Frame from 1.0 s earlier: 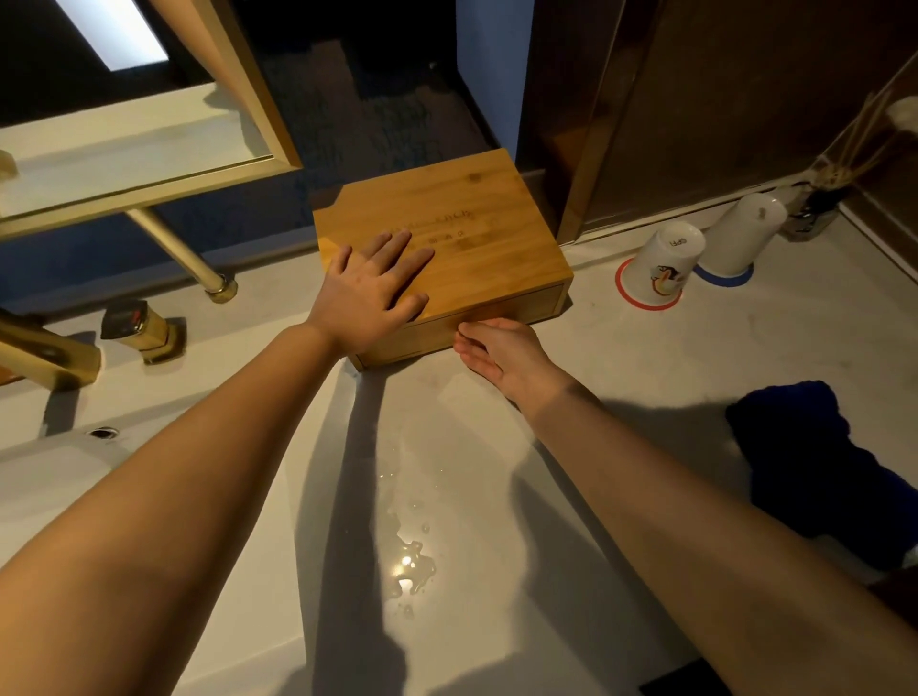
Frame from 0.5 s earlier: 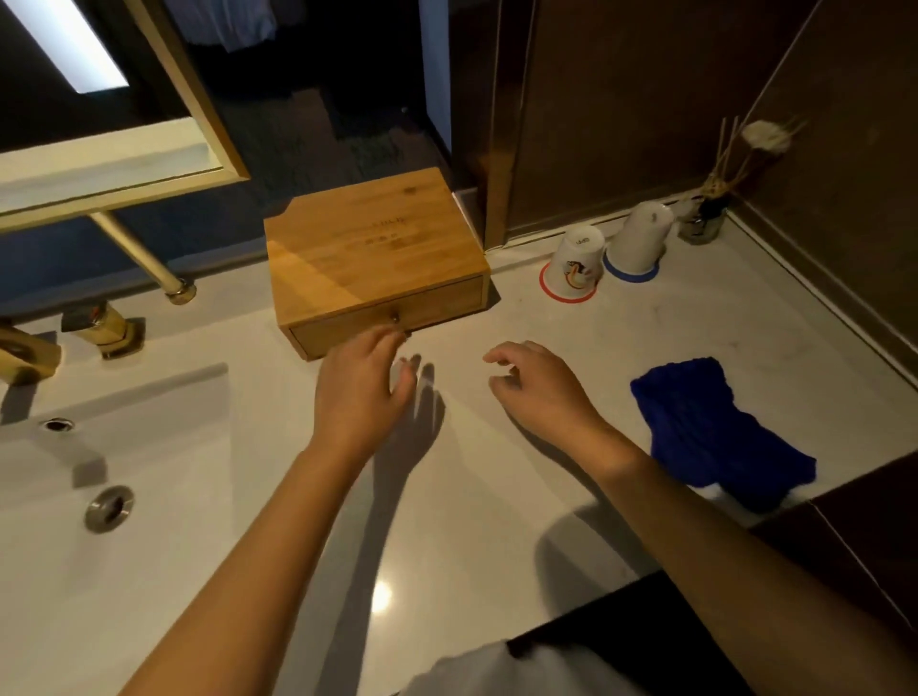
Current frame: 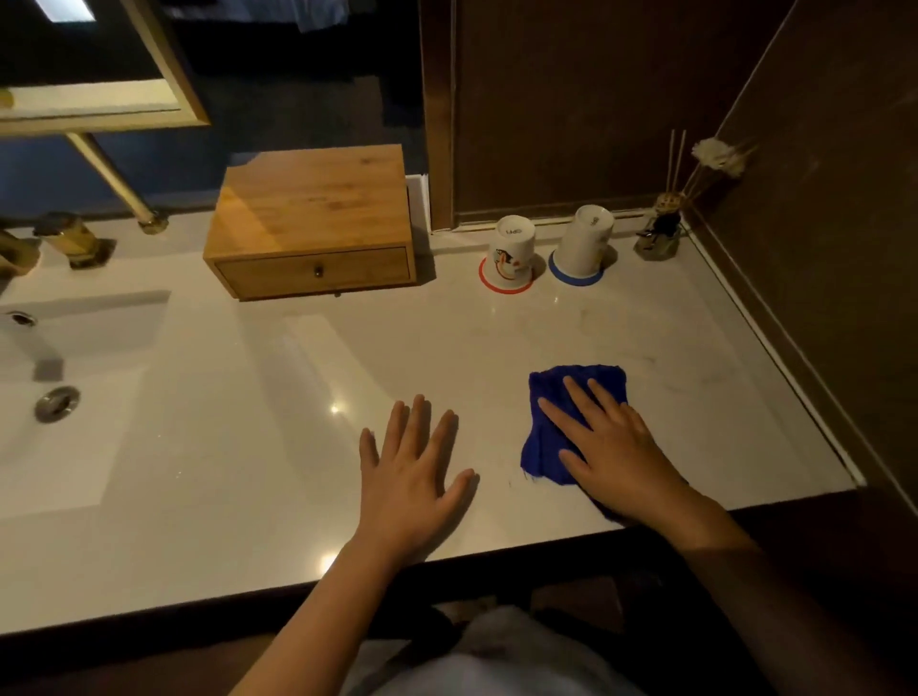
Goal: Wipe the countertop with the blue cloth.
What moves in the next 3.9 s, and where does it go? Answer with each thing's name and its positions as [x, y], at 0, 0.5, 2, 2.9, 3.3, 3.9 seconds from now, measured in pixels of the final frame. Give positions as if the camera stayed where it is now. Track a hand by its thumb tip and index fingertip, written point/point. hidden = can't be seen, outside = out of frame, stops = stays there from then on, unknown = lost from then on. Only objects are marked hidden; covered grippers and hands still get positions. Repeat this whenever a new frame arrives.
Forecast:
blue cloth: [574, 422] [578, 436] [336, 468] [203, 458] [147, 449] [325, 393]
left hand: [470, 463]/[452, 403] [476, 472]/[454, 411] [6, 522]/[19, 478] stops
right hand: [558, 444]/[543, 390] [573, 457]/[548, 423] [295, 492]/[295, 466] [135, 444]/[168, 394] [84, 439]/[90, 399] [274, 370]/[306, 338]

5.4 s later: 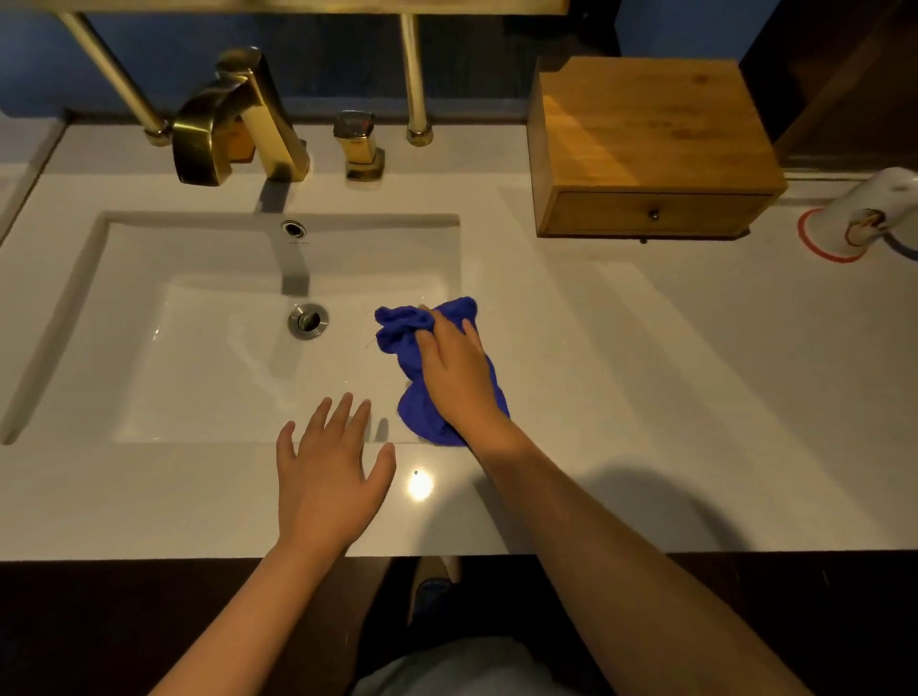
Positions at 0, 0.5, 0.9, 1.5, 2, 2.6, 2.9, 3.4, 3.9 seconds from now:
blue cloth: [438, 370] [467, 452] [445, 427] [433, 403] [492, 351] [888, 405] outside outside outside
left hand: [386, 443]/[364, 403] [362, 436]/[358, 399] [363, 437]/[357, 401] [362, 439]/[359, 403] [425, 424]/[409, 377] [708, 461]/[655, 392] stops
right hand: [428, 329]/[408, 319] [436, 423]/[439, 391] [400, 419]/[414, 390] [458, 448]/[455, 435] [519, 369]/[514, 354] outside outside outside outside

